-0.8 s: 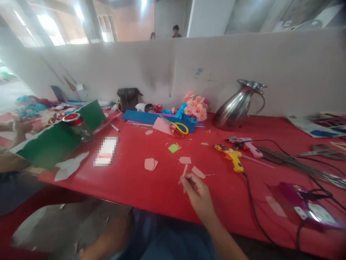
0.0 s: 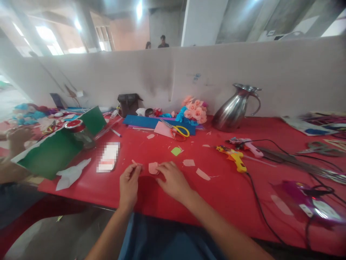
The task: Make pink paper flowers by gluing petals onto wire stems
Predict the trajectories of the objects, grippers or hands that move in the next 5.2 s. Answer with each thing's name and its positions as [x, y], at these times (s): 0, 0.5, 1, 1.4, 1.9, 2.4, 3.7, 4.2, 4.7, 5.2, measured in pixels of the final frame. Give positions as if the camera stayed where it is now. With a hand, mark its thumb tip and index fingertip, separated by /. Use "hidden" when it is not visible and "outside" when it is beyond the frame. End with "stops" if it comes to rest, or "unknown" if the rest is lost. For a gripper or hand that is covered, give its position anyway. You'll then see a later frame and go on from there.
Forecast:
thin pink paper-wrapped stem: [137, 164] [156, 144] [178, 144] [178, 151] [176, 151] [153, 141] [164, 148] [164, 148] [179, 151] hidden
pink paper petal: [189, 162] [189, 162] hidden hidden hidden [188, 165] [173, 152] [177, 156] [186, 164] [184, 166]
yellow hot glue gun: [236, 157] [236, 157] [236, 157] [236, 157] [236, 157] [236, 157] [236, 157] [236, 157] [237, 156] [222, 150]
left hand: [140, 166]/[142, 166] [159, 146]/[160, 144] [180, 148]/[180, 146] [181, 153]/[182, 151] [178, 152]/[177, 152] [157, 143]/[156, 145] [175, 151]/[174, 153] [173, 152]/[171, 153] [184, 161]/[182, 160] [181, 163]/[180, 163]
right hand: [158, 178]/[155, 171] [164, 169]/[161, 169] [180, 148]/[179, 146] [180, 151]/[178, 151] [183, 149]/[180, 151] [189, 163]/[190, 162] [178, 152]/[177, 153] [200, 147]/[197, 147] [236, 164]/[236, 164] [216, 158]/[216, 154]

